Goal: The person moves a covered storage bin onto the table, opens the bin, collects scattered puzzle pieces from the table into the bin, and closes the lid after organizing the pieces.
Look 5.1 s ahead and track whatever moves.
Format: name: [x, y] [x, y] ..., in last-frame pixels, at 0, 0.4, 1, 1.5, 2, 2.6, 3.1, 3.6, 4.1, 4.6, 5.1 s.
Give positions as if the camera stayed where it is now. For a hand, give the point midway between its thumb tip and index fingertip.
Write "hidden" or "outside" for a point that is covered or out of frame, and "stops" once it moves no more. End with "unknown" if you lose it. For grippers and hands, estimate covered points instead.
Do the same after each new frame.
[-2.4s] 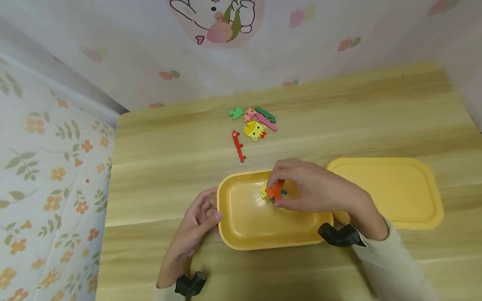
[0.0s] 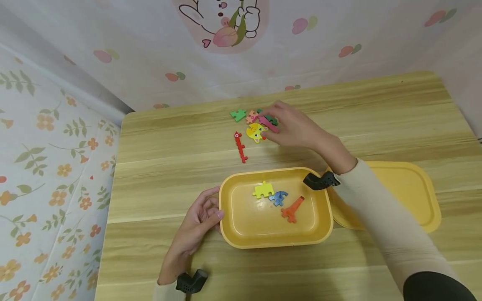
yellow giraffe head puzzle piece: [256, 132] [256, 132] [256, 131] [255, 132] [255, 131] [255, 133] [257, 133] [263, 129] [272, 127] [289, 129] [293, 135]
right hand: [264, 127] [260, 123] [260, 127] [261, 126] [253, 135] [253, 135] [254, 134] [261, 132] [271, 128] [287, 130] [292, 135]

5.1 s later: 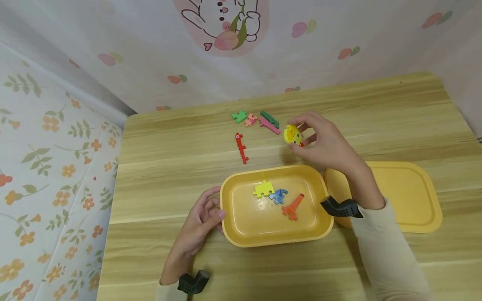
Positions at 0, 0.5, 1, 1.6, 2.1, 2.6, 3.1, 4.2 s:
yellow giraffe head puzzle piece: [293, 135] [291, 141] [288, 148] [278, 165] [277, 183] [281, 188] [285, 191] [294, 189]
right hand: [292, 136] [292, 141] [289, 147] [280, 166] [277, 187] [281, 193] [283, 196] [284, 155]

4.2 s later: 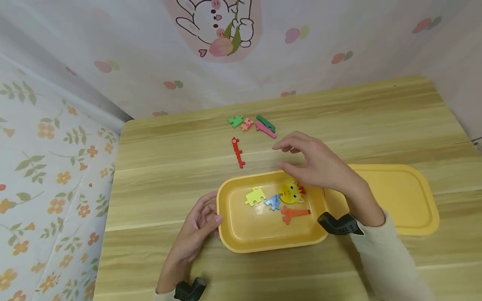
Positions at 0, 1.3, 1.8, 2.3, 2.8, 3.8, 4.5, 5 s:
long pink puzzle piece: [265, 130] [265, 130] [262, 128] [263, 130] [262, 132] [275, 126] [284, 134] [291, 145]
right hand: [279, 159] [270, 126] [264, 130] [264, 130] [264, 133] [276, 128] [286, 136] [291, 143]

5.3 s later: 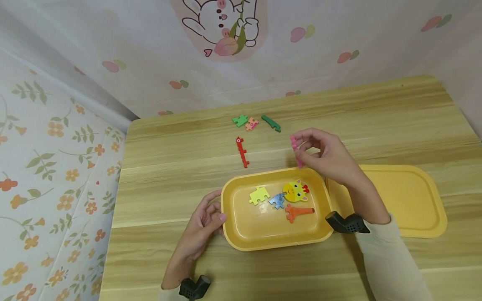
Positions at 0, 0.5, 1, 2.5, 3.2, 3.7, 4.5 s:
long pink puzzle piece: [296, 150] [292, 166] [282, 177] [278, 190] stops
right hand: [297, 147] [292, 163] [285, 180] [282, 177] [283, 151] [282, 140] [281, 121]

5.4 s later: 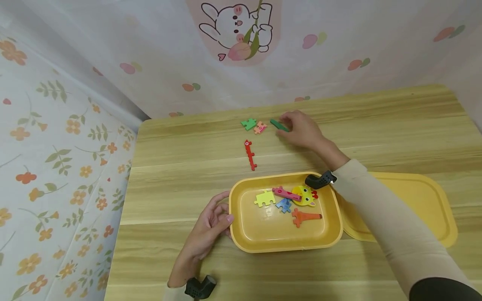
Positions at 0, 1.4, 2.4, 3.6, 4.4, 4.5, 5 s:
long dark green puzzle piece: [279, 125] [285, 126] [296, 125] [301, 148] [300, 156] [299, 159] [293, 172]
right hand: [282, 126] [288, 127] [298, 127] [303, 145] [303, 154] [301, 156] [295, 172]

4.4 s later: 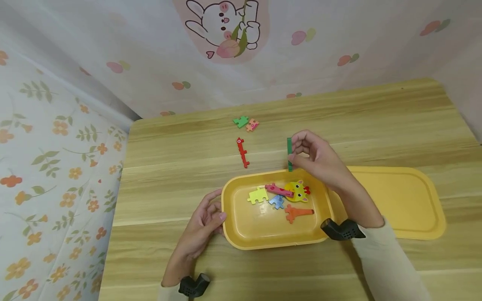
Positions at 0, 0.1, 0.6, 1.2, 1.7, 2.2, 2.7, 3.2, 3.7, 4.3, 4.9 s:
long dark green puzzle piece: [290, 154] [289, 156] [283, 170] [274, 180] [272, 188] [271, 196] stops
left hand: [228, 204] [227, 204] [227, 204] [227, 203] [227, 203] [227, 204] [228, 204] [227, 204] [228, 204] [222, 193] [234, 161]
right hand: [293, 152] [291, 154] [285, 170] [279, 185] [273, 194] [273, 199] [304, 177] [326, 187] [326, 192] stops

